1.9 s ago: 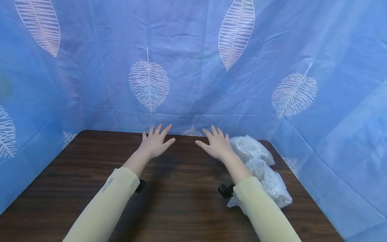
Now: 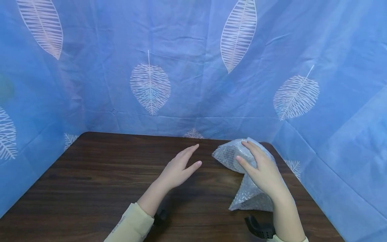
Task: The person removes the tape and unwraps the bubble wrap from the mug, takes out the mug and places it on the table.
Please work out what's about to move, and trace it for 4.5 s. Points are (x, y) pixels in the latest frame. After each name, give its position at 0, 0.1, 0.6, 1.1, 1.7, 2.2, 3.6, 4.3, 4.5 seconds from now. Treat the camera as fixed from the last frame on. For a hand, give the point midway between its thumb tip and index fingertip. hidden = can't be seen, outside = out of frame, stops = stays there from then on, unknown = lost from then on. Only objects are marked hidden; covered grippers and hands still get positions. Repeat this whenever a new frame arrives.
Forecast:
clear bubble wrap sheet: (252, 194) (252, 194) (252, 194) (252, 194) (252, 194) (252, 194) (269, 191) stops
left hand: (204, 153) (205, 152) (213, 154) (220, 161) (228, 165) (242, 173) (261, 184) stops
right hand: (244, 149) (248, 149) (271, 148) (292, 151) (294, 162) (286, 170) (286, 180) stops

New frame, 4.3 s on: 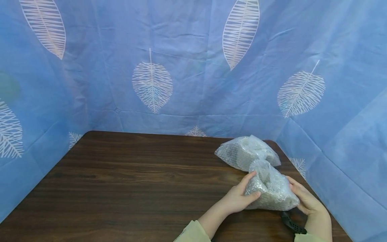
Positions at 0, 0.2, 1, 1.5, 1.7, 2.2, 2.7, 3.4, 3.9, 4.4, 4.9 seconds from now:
clear bubble wrap sheet: (270, 188) (269, 188) (269, 188) (268, 182) (267, 181) (261, 177) (260, 176) (248, 173) (237, 170) (221, 167) (212, 166)
cream ceramic mug: (265, 189) (265, 189) (265, 189) (264, 184) (264, 183) (258, 179) (257, 178) (247, 175) (235, 171) (221, 169) (212, 168)
left hand: (263, 181) (263, 180) (262, 178) (260, 173) (259, 171) (253, 166) (252, 164) (242, 161) (230, 158) (216, 156) unknown
right hand: (289, 179) (288, 179) (285, 177) (285, 172) (284, 171) (279, 167) (279, 165) (269, 162) (258, 157) (244, 155) (232, 155)

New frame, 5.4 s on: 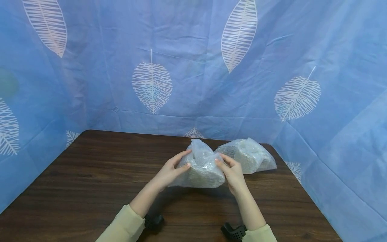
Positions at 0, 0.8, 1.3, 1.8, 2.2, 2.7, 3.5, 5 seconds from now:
clear bubble wrap sheet: (201, 167) (193, 164) (194, 166) (194, 166) (194, 166) (194, 166) (191, 166) (190, 167)
cream ceramic mug: (201, 169) (193, 166) stops
right hand: (221, 157) (212, 153) (212, 155) (213, 156) (214, 155) (211, 156) (199, 165) (198, 174)

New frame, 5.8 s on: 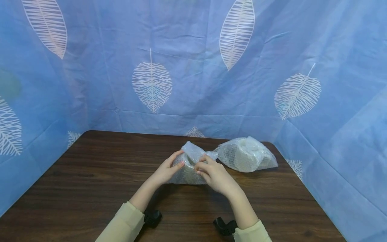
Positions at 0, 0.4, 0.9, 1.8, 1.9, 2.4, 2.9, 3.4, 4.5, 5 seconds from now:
clear bubble wrap sheet: (190, 165) (191, 165) (192, 166) (194, 166) (194, 166) (194, 166) (194, 165) (192, 165) (189, 161) (186, 157)
left hand: (188, 157) (189, 155) (189, 155) (187, 156) (188, 157) (188, 158) (187, 157) (185, 155) (177, 149) (171, 148)
right hand: (200, 173) (202, 168) (205, 157) (220, 158) (221, 161) (219, 164) (215, 160) (211, 165) (207, 164) (206, 165)

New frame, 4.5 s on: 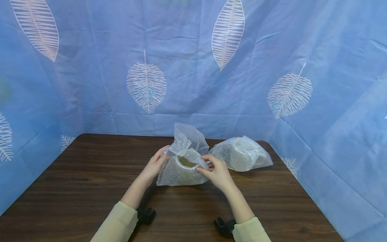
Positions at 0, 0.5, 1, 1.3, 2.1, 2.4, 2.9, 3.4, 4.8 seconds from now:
clear bubble wrap sheet: (184, 161) (181, 157) (179, 156) stops
left hand: (172, 149) (166, 149) (160, 149) (155, 150) (159, 142) (161, 146) (163, 155) (164, 162) (170, 171)
right hand: (202, 164) (202, 164) (201, 163) (201, 163) (206, 159) (209, 157) (216, 151) (219, 155) (217, 161)

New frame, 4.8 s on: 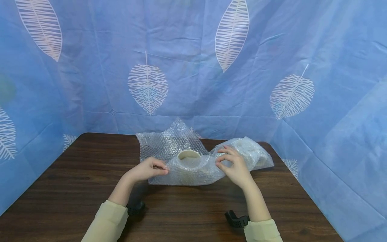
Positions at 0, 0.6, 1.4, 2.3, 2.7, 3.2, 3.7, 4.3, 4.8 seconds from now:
clear bubble wrap sheet: (180, 160) (181, 161) (181, 169) (181, 172) (181, 173) (181, 173) (182, 173) (182, 175) hidden
left hand: (173, 174) (171, 172) (168, 175) (168, 180) stops
right hand: (220, 164) (223, 170) (225, 182) (219, 195) (218, 197) (219, 196) stops

